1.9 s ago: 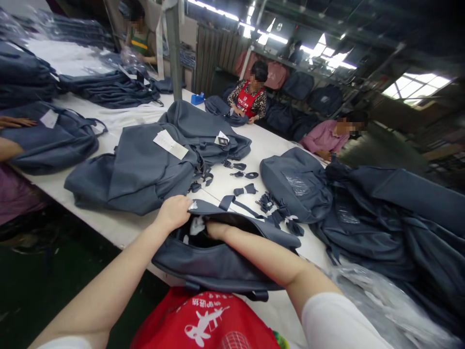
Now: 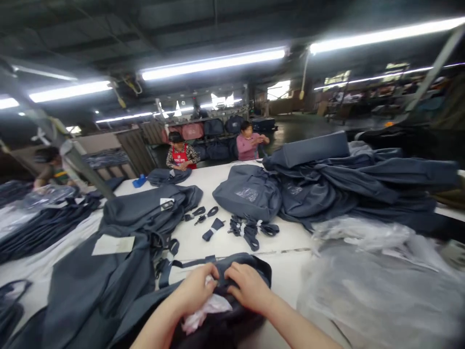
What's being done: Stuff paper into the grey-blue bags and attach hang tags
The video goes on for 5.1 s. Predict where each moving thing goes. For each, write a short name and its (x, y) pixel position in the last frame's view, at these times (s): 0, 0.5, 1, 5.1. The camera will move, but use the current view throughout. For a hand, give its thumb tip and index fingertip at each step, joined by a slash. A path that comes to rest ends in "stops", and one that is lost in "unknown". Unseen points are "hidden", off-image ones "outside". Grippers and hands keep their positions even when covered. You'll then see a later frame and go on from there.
grey-blue zip bag: (196, 305) (187, 293) (218, 283) (218, 283)
crumpled white paper wad: (205, 308) (213, 316) (223, 325) hidden
right hand: (233, 289)/(229, 278) (233, 267)/(234, 258) (224, 322)/(223, 320) unknown

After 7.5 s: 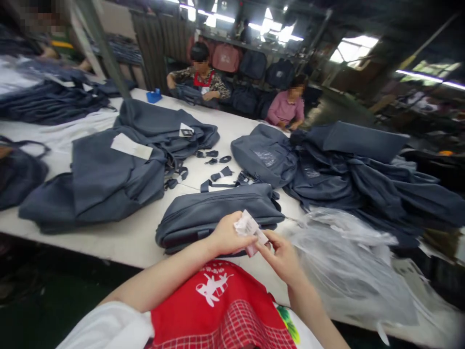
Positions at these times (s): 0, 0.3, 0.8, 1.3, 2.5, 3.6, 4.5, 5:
grey-blue zip bag: (217, 215) (217, 215) (217, 215) (217, 215) (223, 215) (222, 217) (218, 214) (224, 206)
crumpled white paper wad: (242, 225) (228, 230) (216, 237) (185, 240) (164, 270) (170, 235) (204, 242) (184, 227)
bunch of hang tags: (254, 236) (246, 224) (217, 219) (208, 233) hidden (178, 245) (194, 240) (202, 237)
left hand: (255, 238)/(247, 228) (233, 227)/(229, 227) (215, 233)/(213, 232) (193, 234)/(195, 229) (166, 275)/(169, 262) (179, 231)/(179, 236) (199, 227)/(207, 216) (200, 212)/(198, 214)
right hand: (257, 241)/(253, 236) (251, 231)/(254, 233) (215, 225)/(216, 229) (218, 222)/(218, 231) (174, 249)/(182, 246) (213, 228)/(205, 219) (213, 225)/(213, 223) (222, 210)/(219, 220)

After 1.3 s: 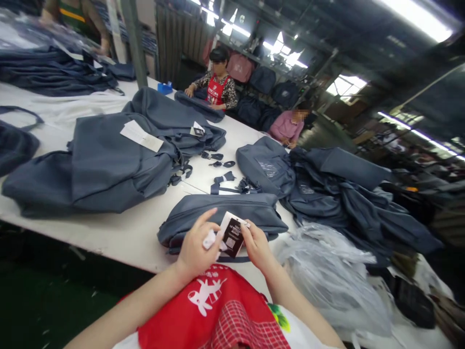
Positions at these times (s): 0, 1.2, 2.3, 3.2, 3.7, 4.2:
grey-blue zip bag: (222, 218) (206, 218) (232, 221) (231, 219) (237, 212) hidden
crumpled white paper wad: (211, 239) (184, 266) (190, 232) (218, 243) (199, 226) hidden
bunch of hang tags: (232, 235) hidden (198, 243) (211, 240) (218, 238) hidden
left hand: (219, 234)/(220, 229) (186, 272)/(189, 260) (200, 229)/(198, 234) (215, 228)/(222, 218) (216, 213)/(213, 215) unknown
right hand: (242, 225)/(240, 234) (197, 247)/(203, 244) (232, 231)/(226, 220) (229, 227)/(228, 226) (243, 214)/(238, 223) (225, 271)/(216, 242)

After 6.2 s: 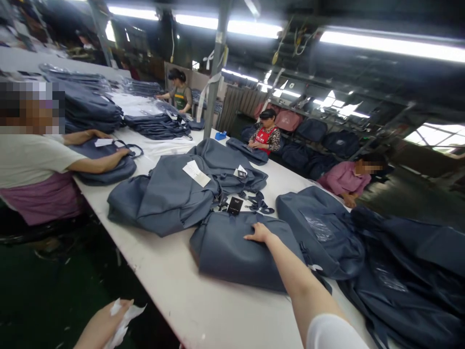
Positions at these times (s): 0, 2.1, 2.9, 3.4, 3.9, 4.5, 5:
grey-blue zip bag: (320, 231) (320, 231) (334, 212) (249, 247) (256, 276) (253, 290) (250, 281)
crumpled white paper wad: (125, 320) hidden hidden (225, 284) hidden hidden (191, 310)
right hand: (245, 237)/(252, 226) (339, 333)/(338, 334) (364, 224)/(359, 225) (245, 332)/(245, 318) (285, 290)/(271, 271) outside/(321, 318) outside

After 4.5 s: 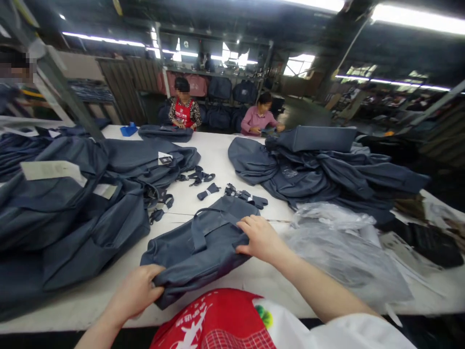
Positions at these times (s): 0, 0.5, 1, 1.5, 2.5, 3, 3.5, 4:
grey-blue zip bag: (200, 247) (205, 240) (205, 236) (198, 248) (189, 255) (176, 274) stops
crumpled white paper wad: hidden (147, 307) (189, 239) (203, 246) (117, 278) (156, 276) (160, 283) (106, 290)
left hand: (156, 285)/(167, 280) (161, 274)/(163, 273) (196, 221)/(189, 219) (217, 228)/(214, 222) (112, 252)/(118, 250) (156, 255)/(161, 238) (168, 270)/(166, 242) (122, 262)/(124, 253)
right hand: (237, 253)/(236, 229) (260, 233)/(259, 229) (218, 220)/(217, 213) (217, 234)/(216, 233) (210, 238)/(209, 226) (165, 273)/(167, 266) (166, 268)/(163, 257) unknown

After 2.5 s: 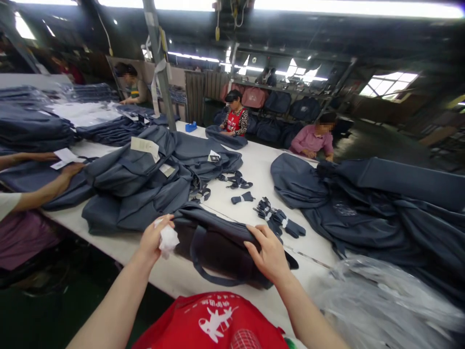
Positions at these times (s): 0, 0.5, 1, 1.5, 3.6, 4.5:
grey-blue zip bag: (229, 247) (221, 258) (221, 258) (221, 258) hidden (227, 238)
crumpled white paper wad: (168, 239) (199, 252) (201, 259) (161, 245) hidden (170, 242)
left hand: (171, 219)/(172, 219) (204, 235)/(207, 222) (211, 251)/(210, 228) (175, 229)/(176, 222) unknown
right hand: (248, 241)/(249, 230) (208, 253)/(209, 248) (209, 249)/(208, 239) unknown

